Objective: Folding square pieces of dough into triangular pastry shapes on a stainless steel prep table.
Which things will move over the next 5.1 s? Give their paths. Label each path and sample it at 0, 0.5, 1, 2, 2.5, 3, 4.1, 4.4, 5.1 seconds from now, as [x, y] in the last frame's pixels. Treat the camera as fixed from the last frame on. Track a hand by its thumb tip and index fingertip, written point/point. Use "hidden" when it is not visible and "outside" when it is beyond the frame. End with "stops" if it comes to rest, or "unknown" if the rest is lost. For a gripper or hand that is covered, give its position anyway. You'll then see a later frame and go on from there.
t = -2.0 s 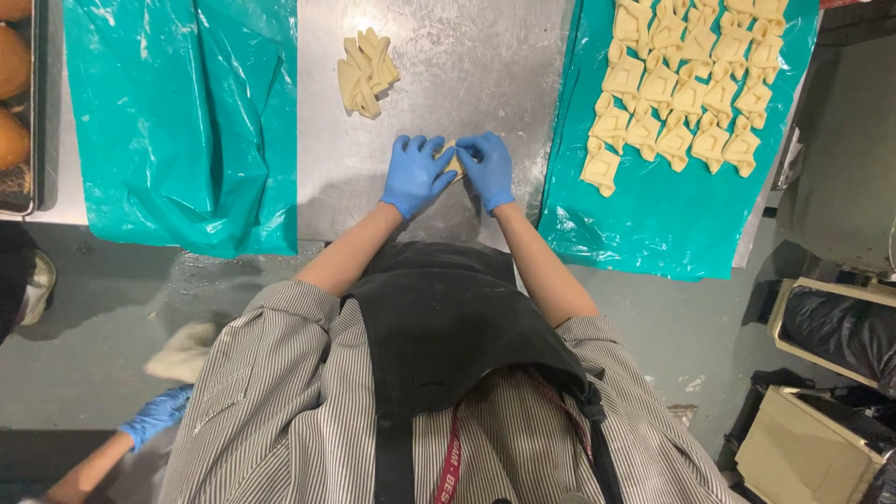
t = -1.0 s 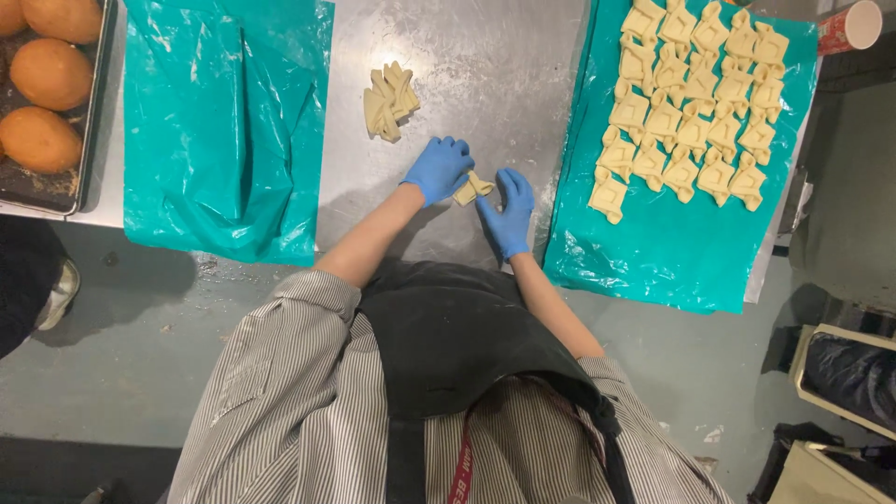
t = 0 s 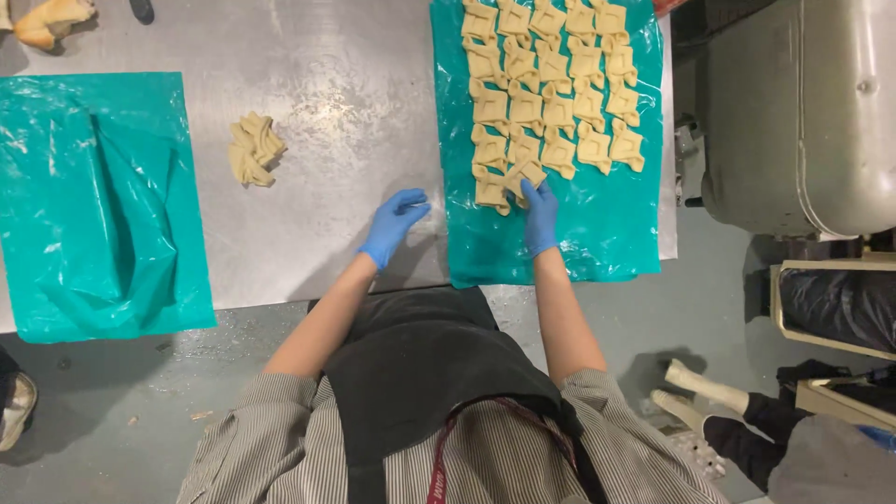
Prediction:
pale pastry dough piece: [242, 165] [242, 165] [242, 165] [258, 165] [235, 158] [335, 188] [359, 212] [360, 215] [354, 226]
left hand: [426, 211]/[423, 194] [384, 215]/[388, 210] [322, 204]/[319, 200] [276, 163]/[254, 153] [231, 156]/[243, 154] [343, 203]/[340, 187] [352, 210]/[341, 202] [353, 208]/[350, 203] [355, 219]/[359, 214]
right hand: [525, 184]/[524, 171] [529, 191]/[532, 185] [514, 186]/[540, 165] [356, 189]/[352, 168] [356, 198]/[352, 182] [351, 196]/[355, 188] [385, 207]/[389, 195] [386, 212]/[393, 197] [379, 215]/[379, 205]

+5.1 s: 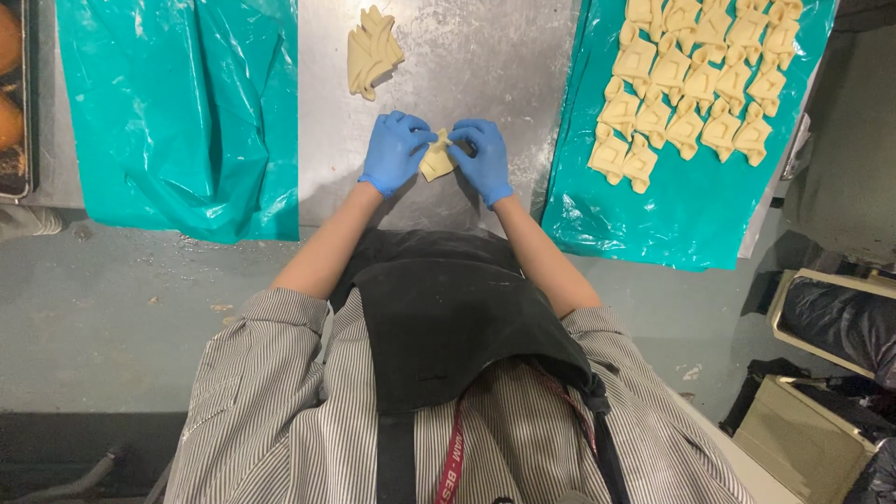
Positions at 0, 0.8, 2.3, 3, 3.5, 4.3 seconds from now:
pale pastry dough piece: [437, 157] [442, 154] [435, 147] [454, 154] [444, 160] [562, 150]
left hand: [428, 146]/[434, 141] [429, 175]/[436, 159] [434, 173]/[432, 162] [444, 170]/[449, 132] [436, 149]/[441, 137] [547, 142]/[553, 137]
right hand: [451, 147]/[455, 136] [449, 182]/[440, 168] [446, 137]/[446, 126] [456, 163]/[466, 138] [458, 170]/[478, 138] [575, 158]/[560, 148]

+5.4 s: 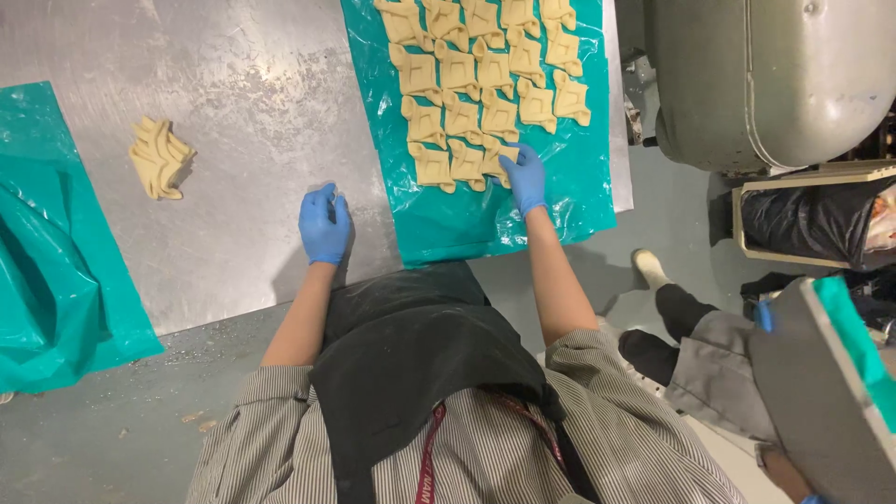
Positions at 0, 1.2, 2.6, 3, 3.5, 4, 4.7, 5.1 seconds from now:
pale pastry dough piece: [500, 161] [477, 175] stops
pale pastry dough piece: hidden [149, 164] [159, 159] [163, 165] [270, 211] [269, 204] [285, 210] [286, 212]
left hand: [341, 197]/[333, 186] [166, 173]/[126, 160] [177, 169]/[152, 163] [184, 166]/[179, 162] [261, 187]/[280, 186] [252, 199]/[240, 196] [259, 212]/[258, 199] [271, 219]/[264, 198]
right hand: [500, 158]/[505, 145] [280, 227]/[273, 200] [281, 227]/[276, 205] [278, 214]/[273, 195] [263, 206]/[264, 198] [272, 203]/[275, 191] [304, 200]/[301, 190] [298, 212]/[306, 186]

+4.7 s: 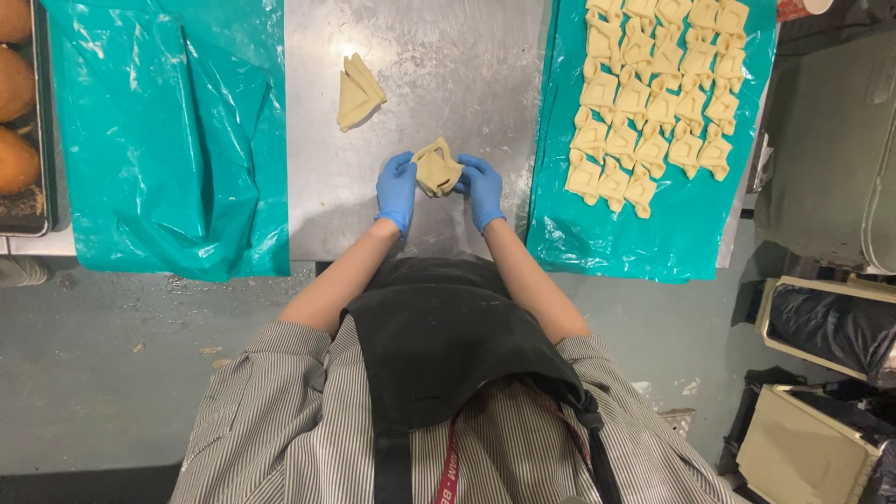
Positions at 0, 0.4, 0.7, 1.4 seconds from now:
left hand: [413, 164]/[413, 152] [424, 174]/[421, 152] [414, 177]/[408, 156] [418, 212]/[423, 203]
right hand: [461, 165]/[458, 155] [456, 175]/[464, 152] [449, 195]/[466, 164] [441, 212]/[441, 202]

